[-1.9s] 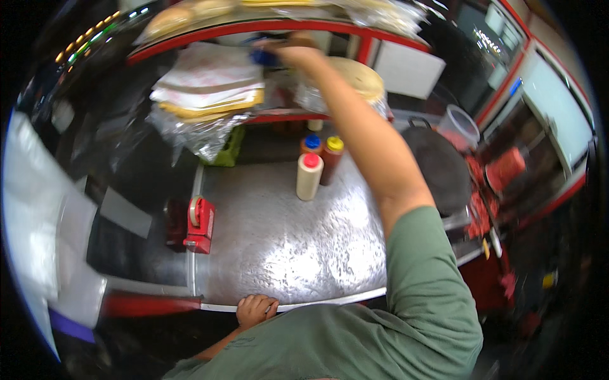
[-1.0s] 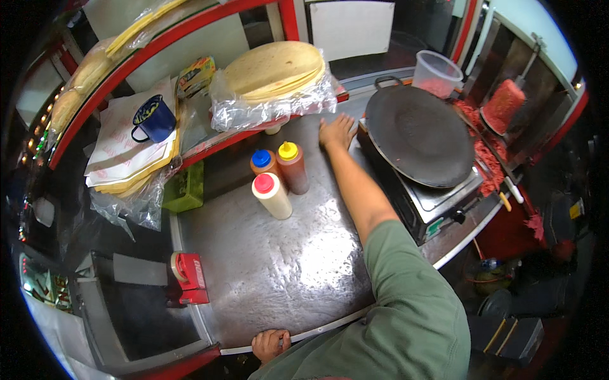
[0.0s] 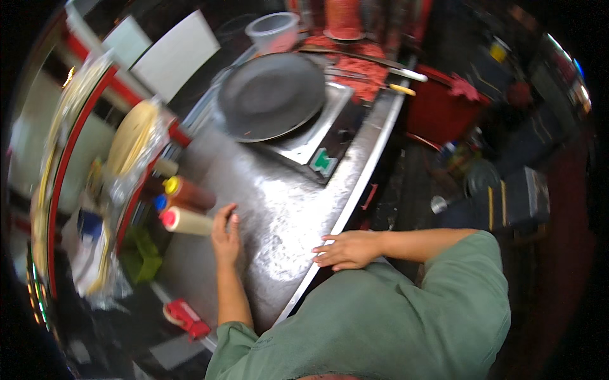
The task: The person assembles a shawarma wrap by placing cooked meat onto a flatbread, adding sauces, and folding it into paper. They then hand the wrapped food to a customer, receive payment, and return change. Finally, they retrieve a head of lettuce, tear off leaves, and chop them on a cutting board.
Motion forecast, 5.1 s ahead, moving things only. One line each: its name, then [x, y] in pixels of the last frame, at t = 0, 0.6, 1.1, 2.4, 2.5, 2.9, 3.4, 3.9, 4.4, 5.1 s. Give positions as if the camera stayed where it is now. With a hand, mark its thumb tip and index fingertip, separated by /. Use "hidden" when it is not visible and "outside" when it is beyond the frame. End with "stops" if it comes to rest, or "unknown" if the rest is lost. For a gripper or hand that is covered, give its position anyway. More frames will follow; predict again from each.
long white-handled knife: [376, 65] [376, 65] [376, 65] [448, 132] [459, 150] [451, 208] [461, 190] stops
left hand: [233, 216]/[233, 208] [364, 227]/[354, 204] [371, 140]/[367, 134] [374, 129]/[373, 126] [375, 128]/[375, 126] [376, 126]/[376, 125] [373, 133]/[375, 131] [366, 142]/[370, 140] [357, 168]/[354, 155] [364, 164]/[361, 164]
right hand: [335, 267]/[319, 262] [382, 242]/[378, 241] [383, 248]/[380, 260] [459, 175]/[464, 166] [462, 200]/[466, 193] [442, 207]/[441, 210] [453, 184]/[451, 185] [401, 190]/[400, 192] [351, 145]/[349, 145] [359, 141]/[357, 140]

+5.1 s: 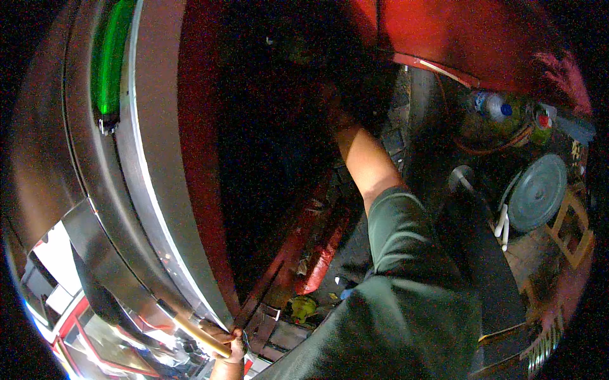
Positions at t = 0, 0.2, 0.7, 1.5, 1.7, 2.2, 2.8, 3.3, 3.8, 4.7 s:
red plastic colander: hidden hidden [401, 153] [221, 359] [216, 353] [209, 353] stops
wooden cutting board: hidden hidden hidden hidden hidden hidden hidden hidden [348, 133] outside
left hand: [238, 328]/[230, 340] [238, 325]/[229, 332] [238, 299]/[231, 314] [231, 372]/[216, 363] [223, 368]/[211, 363] [251, 375]/[243, 371] [233, 334]/[232, 343] [226, 342]/[221, 349] [236, 321]/[236, 328] [265, 368]/[264, 363]
right hand: [309, 87]/[308, 80] [310, 86]/[309, 79] [407, 176]/[415, 175] [253, 372]/[247, 365] [242, 359]/[240, 354] [340, 270]/[343, 264] [338, 115]/[338, 110] [314, 123]/[317, 114] [352, 145]/[356, 140] [252, 378]/[245, 371]

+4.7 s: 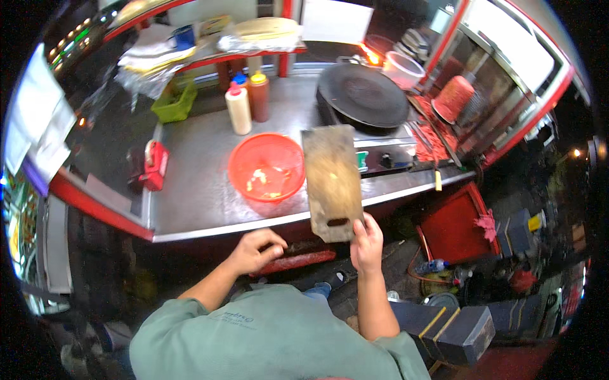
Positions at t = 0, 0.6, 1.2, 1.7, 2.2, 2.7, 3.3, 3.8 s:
wooden cutting board: [332, 182] [266, 166] stops
head of lettuce: hidden hidden hidden hidden hidden hidden [379, 197] [401, 236]
left hand: [280, 251]/[281, 247] [230, 231]/[229, 225] [385, 198]/[380, 196] [367, 196]/[367, 186] [326, 199]/[333, 161] [315, 197]/[313, 156] [337, 201]/[339, 171] [383, 201]/[386, 196]
right hand: [357, 222]/[353, 213] [317, 193]/[311, 195] [362, 268]/[364, 262] [383, 210]/[388, 207] [377, 215]/[381, 212] [372, 201]/[376, 200] [384, 202]/[382, 200] [408, 239]/[402, 228]

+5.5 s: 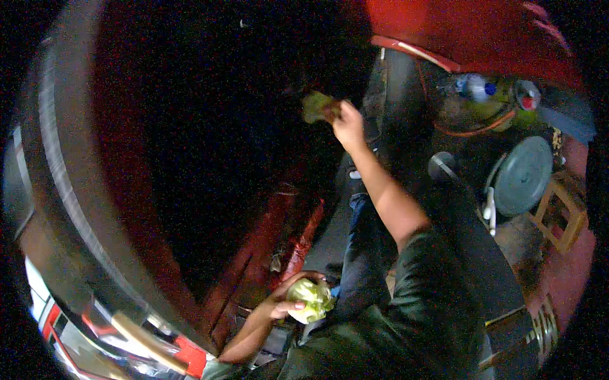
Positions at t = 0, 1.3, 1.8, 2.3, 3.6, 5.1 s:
head of lettuce: [309, 299] [216, 373] outside [236, 371] [237, 367] [235, 361]
loose lettuce leaf: [319, 106] [174, 335] [176, 352] stops
left hand: [302, 308]/[320, 276] outside/[201, 365] outside/[195, 368] [236, 378]/[222, 352] [239, 374]/[220, 357] [245, 368]/[224, 358]
right hand: [325, 112]/[326, 106] [167, 341]/[161, 334] outside/[198, 371] [237, 375]/[221, 368] [225, 366]/[230, 362] [219, 355]/[226, 356]

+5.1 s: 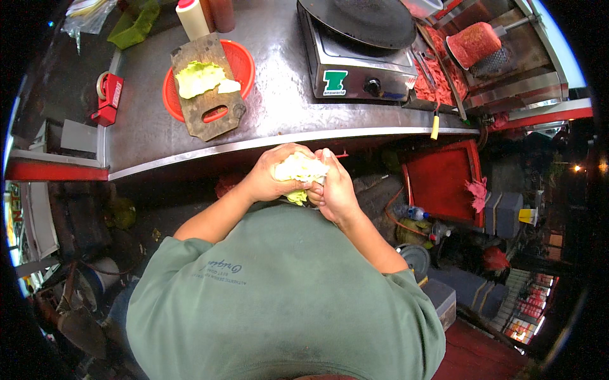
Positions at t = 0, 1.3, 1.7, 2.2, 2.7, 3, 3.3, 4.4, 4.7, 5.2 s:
head of lettuce: [300, 174] [228, 201] [230, 205] [248, 193] [251, 185] [244, 184] [225, 186] [195, 136] [173, 73] [205, 77]
yellow-handled knife: [437, 111] [437, 111] [437, 111] [437, 111] [437, 111] [437, 111] [437, 111] [428, 108] [434, 125] [443, 154]
left hand: [310, 187]/[309, 159] [234, 208]/[234, 184] [245, 218]/[242, 187] [264, 200]/[259, 171] [267, 187]/[261, 167] [256, 182]/[252, 166] [230, 184]/[229, 166] [206, 140]/[187, 115] [180, 85]/[187, 55] [213, 97]/[220, 59]
right hand: [326, 151]/[313, 159] [282, 175]/[283, 174] [248, 201]/[246, 196] [264, 191]/[259, 183] [269, 178]/[264, 170] [257, 174]/[253, 169] [263, 182]/[255, 177] [426, 120]/[430, 117] [436, 147]/[434, 144] [434, 172]/[432, 165]

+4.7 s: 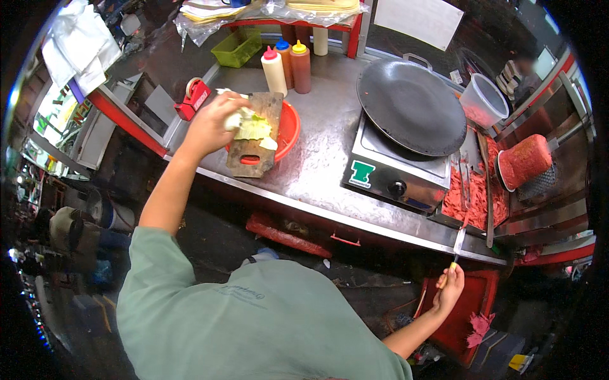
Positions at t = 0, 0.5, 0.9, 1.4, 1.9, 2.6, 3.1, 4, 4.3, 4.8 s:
head of lettuce: [235, 114] [261, 127] [262, 133] [259, 131] [258, 135] [253, 134] [258, 134] [255, 132] [252, 132] [245, 130]
yellow-handled knife: [459, 245] [430, 270] [286, 109] [285, 98] [277, 105] [260, 91] [262, 126] [261, 116] [257, 122] [244, 123]
left hand: [238, 125]/[248, 106] [261, 146]/[278, 118] [260, 152]/[271, 113] [257, 148]/[266, 114] [258, 154]/[265, 116] [259, 144]/[262, 117] [259, 130]/[259, 124] [255, 124]/[251, 116] [250, 122]/[250, 117] [244, 120]/[244, 116]
right hand: [452, 268]/[452, 265] [427, 291]/[430, 284] [293, 151]/[304, 145] [280, 138]/[287, 137] [281, 143]/[294, 142] [273, 121]/[281, 119] [275, 156]/[282, 163] [273, 145]/[281, 153] [267, 151]/[275, 157] [260, 161]/[268, 160]

